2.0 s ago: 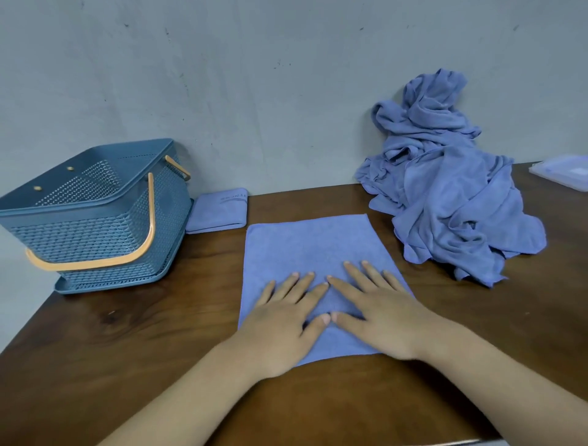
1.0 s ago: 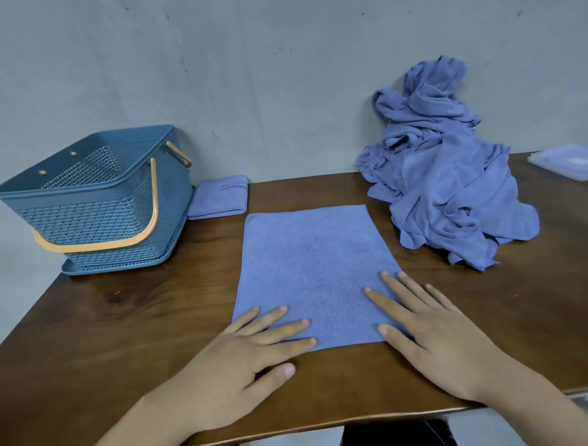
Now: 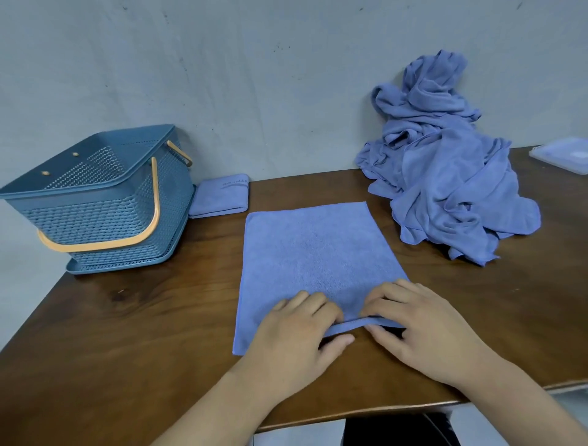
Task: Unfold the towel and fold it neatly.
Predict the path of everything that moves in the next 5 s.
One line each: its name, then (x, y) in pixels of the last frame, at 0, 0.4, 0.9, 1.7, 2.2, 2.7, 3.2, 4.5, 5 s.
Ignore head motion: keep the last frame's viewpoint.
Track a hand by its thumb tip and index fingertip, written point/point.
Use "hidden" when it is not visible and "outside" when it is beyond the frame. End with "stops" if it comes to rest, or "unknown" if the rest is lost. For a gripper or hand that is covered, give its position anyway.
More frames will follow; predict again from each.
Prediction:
blue towel: (318, 269) (319, 270) (321, 272) (321, 271) (320, 272) (322, 268) (321, 267) (316, 237) (315, 236)
left hand: (351, 334)/(335, 327) (249, 341)/(252, 338) (280, 362)/(268, 321) (247, 343)/(244, 342) (312, 371)/(302, 314) (271, 345)/(270, 329) (297, 343)/(277, 332) (253, 223)/(263, 218) (254, 220)/(255, 207)
right hand: (367, 324)/(364, 324) (418, 316)/(404, 304) (418, 306)/(406, 296) (419, 301)/(407, 295) (419, 301)/(406, 295) (419, 300)/(408, 295) (426, 296)/(422, 299) (369, 211)/(360, 207) (365, 208)/(360, 199)

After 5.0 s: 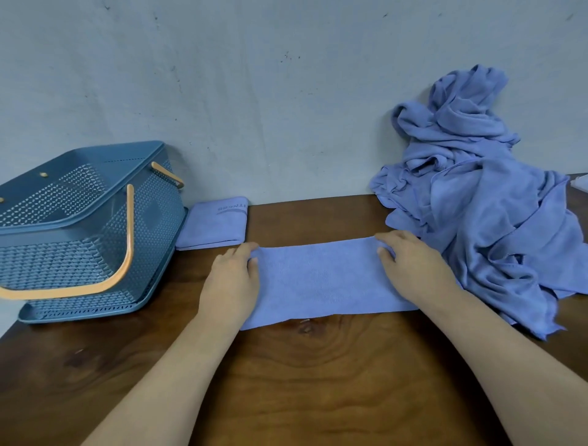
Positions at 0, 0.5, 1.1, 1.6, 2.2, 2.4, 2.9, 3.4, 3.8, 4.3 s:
blue towel: (323, 280) (321, 281) (326, 295) (333, 293) (335, 291) (335, 289) (318, 290) (300, 289) (268, 304) (258, 305)
left hand: (251, 259)/(252, 242) (308, 291)/(291, 251) (314, 309)/(291, 266) (329, 316)/(317, 267) (325, 309)/(315, 265) (322, 307)/(311, 262) (272, 281)/(269, 256) (216, 287)/(220, 266) (211, 286)/(219, 268) (205, 289)/(220, 268)
right hand: (384, 248)/(378, 235) (330, 289)/(336, 247) (347, 275)/(352, 247) (379, 258)/(392, 261) (377, 266)/(371, 237) (382, 264)/(377, 233) (378, 274)/(373, 244) (347, 239)/(330, 209) (254, 284)/(243, 244) (225, 274)/(225, 242)

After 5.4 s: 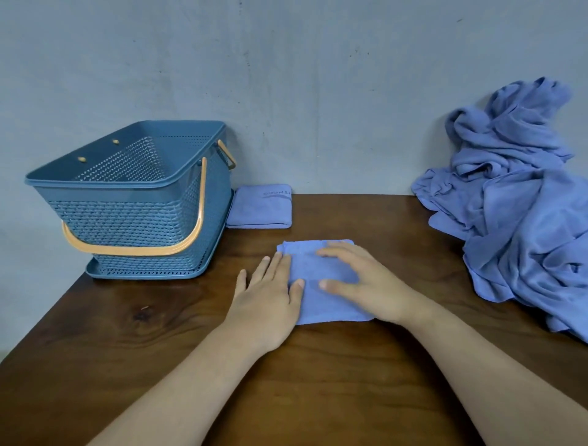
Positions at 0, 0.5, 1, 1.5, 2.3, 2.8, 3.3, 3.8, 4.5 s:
blue towel: (323, 282) (323, 279) (323, 266) (317, 266) (276, 226) (258, 197) stops
left hand: (298, 277)/(287, 251) (298, 268)/(284, 265) (299, 240)/(304, 231) (284, 232)/(280, 236) (232, 206)/(239, 200) (261, 246)/(248, 226) (261, 251)/(253, 231) (306, 273)/(300, 241) (355, 286)/(358, 265)
right hand: (317, 283)/(315, 253) (339, 257)/(347, 254) (335, 242)/(344, 218) (337, 236)/(328, 224) (314, 183)/(310, 201) (279, 194)/(280, 181) (280, 191)/(282, 180) (344, 247)/(337, 234) (553, 207)/(570, 185)

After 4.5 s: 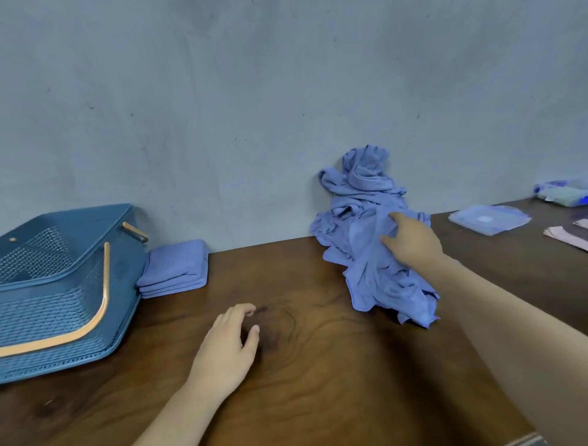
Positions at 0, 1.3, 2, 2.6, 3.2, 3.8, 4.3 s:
blue towel: (395, 250) (327, 335) (311, 370) (262, 328) (260, 328) (257, 308) (249, 309)
left hand: (256, 326)/(257, 307) (222, 306)/(226, 295) (248, 370)/(257, 338) (203, 304)/(209, 305) (264, 328)/(246, 338) (194, 302)/(212, 309) (249, 369)/(250, 339)
right hand: (384, 234)/(392, 216) (263, 321)/(276, 325) (314, 379)/(304, 357) (287, 246)/(277, 247) (274, 311)/(305, 322) (306, 278)/(303, 284) (288, 337)/(270, 332)

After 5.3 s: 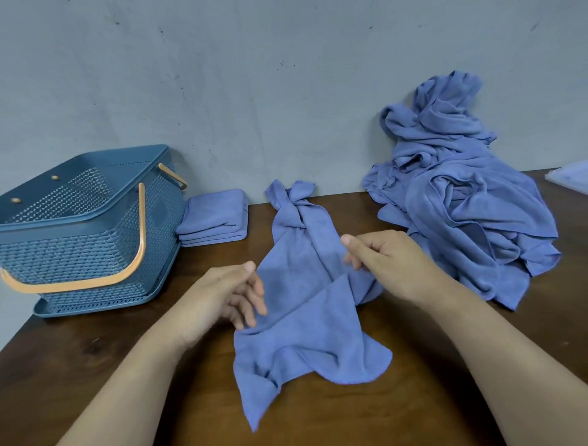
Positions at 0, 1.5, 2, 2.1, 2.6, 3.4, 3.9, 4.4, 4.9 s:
blue towel: (308, 303) (298, 322) (306, 332) (307, 336) (314, 325) (317, 306) (318, 296) (315, 303) (314, 332)
left hand: (253, 262)/(257, 294) (241, 290)/(250, 287) (288, 303)/(259, 334) (285, 293)/(271, 329) (288, 250)/(277, 259) (275, 251)/(274, 238) (275, 252)/(277, 237) (257, 249)/(271, 246) (226, 322)/(236, 320)
right hand: (344, 237)/(357, 269) (357, 254)/(368, 263) (347, 260)/(374, 278) (353, 250)/(363, 261) (370, 232)/(367, 241) (332, 239)/(340, 216) (326, 223)/(330, 205) (360, 236)/(356, 235) (398, 348)/(391, 346)

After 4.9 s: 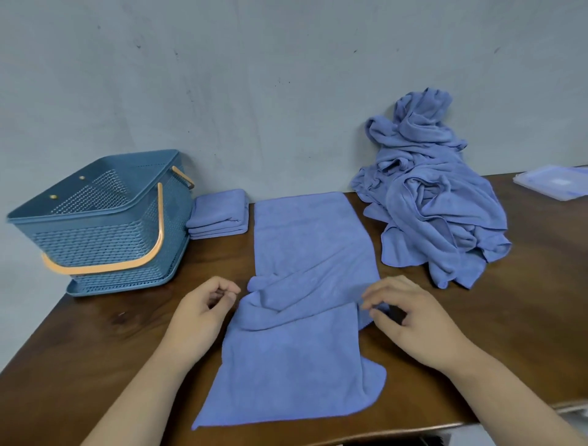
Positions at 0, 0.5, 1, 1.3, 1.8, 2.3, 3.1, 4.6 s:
blue towel: (303, 303) (308, 304) (322, 301) (323, 292) (334, 294) (333, 299) (320, 278) (324, 316)
left hand: (232, 297)/(240, 295) (234, 365)/(217, 371) (220, 386)/(228, 357) (245, 361)/(236, 326) (253, 353)/(261, 348) (229, 293)/(251, 294) (305, 265)/(300, 245) (262, 256)/(252, 241)
right hand: (371, 315)/(364, 312) (390, 368)/(395, 370) (435, 359)/(422, 326) (451, 317)/(439, 312) (471, 286)/(445, 295) (426, 264)/(407, 281) (331, 259)/(330, 238) (351, 249)/(342, 238)

